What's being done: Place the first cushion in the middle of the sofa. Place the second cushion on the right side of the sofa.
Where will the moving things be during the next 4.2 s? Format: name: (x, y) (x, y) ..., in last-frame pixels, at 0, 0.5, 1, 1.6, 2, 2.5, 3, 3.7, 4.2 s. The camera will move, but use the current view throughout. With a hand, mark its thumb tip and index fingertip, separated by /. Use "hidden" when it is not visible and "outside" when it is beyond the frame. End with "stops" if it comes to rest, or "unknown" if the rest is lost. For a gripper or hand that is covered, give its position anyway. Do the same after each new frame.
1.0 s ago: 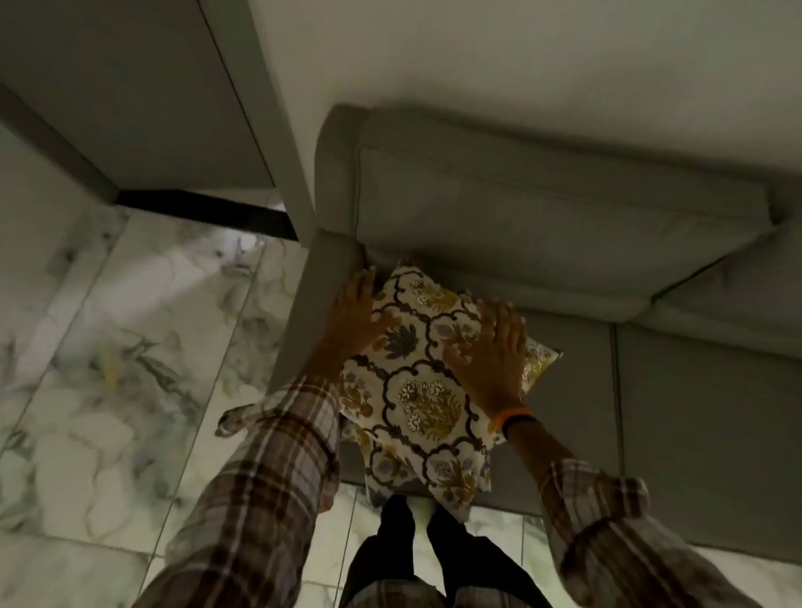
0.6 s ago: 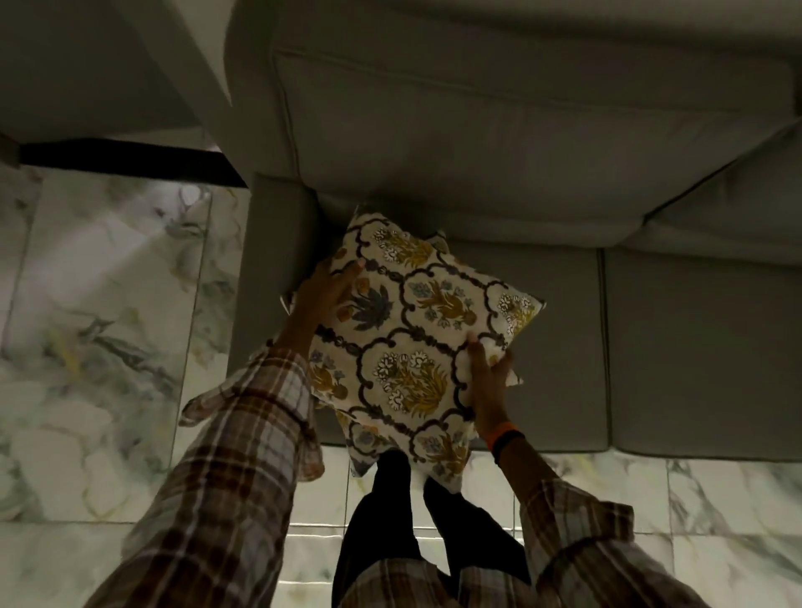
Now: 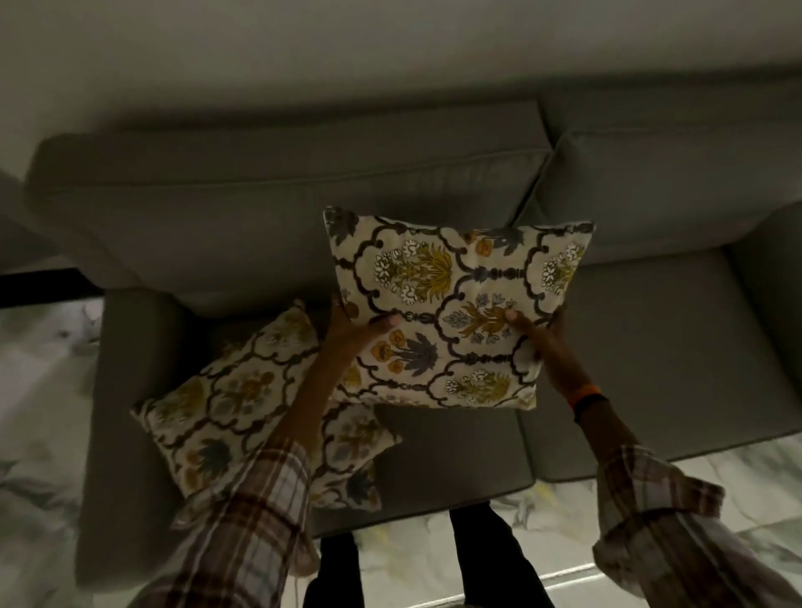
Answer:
floral patterned cushion: (449, 313) (509, 280) (499, 281) stops
floral patterned cushion: (248, 416) (248, 416) (248, 416) (279, 429) (297, 408) (464, 360) (617, 301) (681, 265) (695, 281)
left hand: (404, 322)/(352, 290) (491, 308)/(447, 283) (446, 326)/(408, 306) (208, 433)/(157, 443) (208, 428)/(160, 432) (476, 390)/(424, 376) (682, 317)/(665, 292) (732, 280)/(686, 256) (633, 342)/(615, 305)
right hand: (504, 314)/(533, 281) (545, 293)/(554, 261) (509, 341)/(542, 329) (295, 386)/(320, 361) (315, 384)/(322, 387) (550, 371)/(556, 339) (736, 304)/(733, 284) (779, 268)/(789, 247) (663, 338)/(683, 330)

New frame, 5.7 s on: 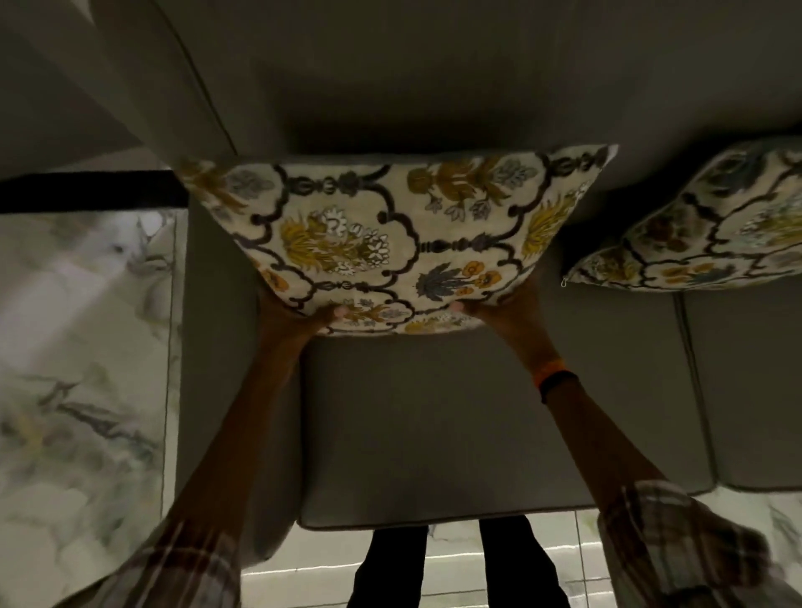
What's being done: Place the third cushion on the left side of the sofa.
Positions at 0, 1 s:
floral patterned cushion: (395, 241) (378, 237)
left hand: (348, 308)/(296, 268) (452, 387)/(413, 348)
right hand: (456, 309)/(499, 253) (519, 373)/(557, 325)

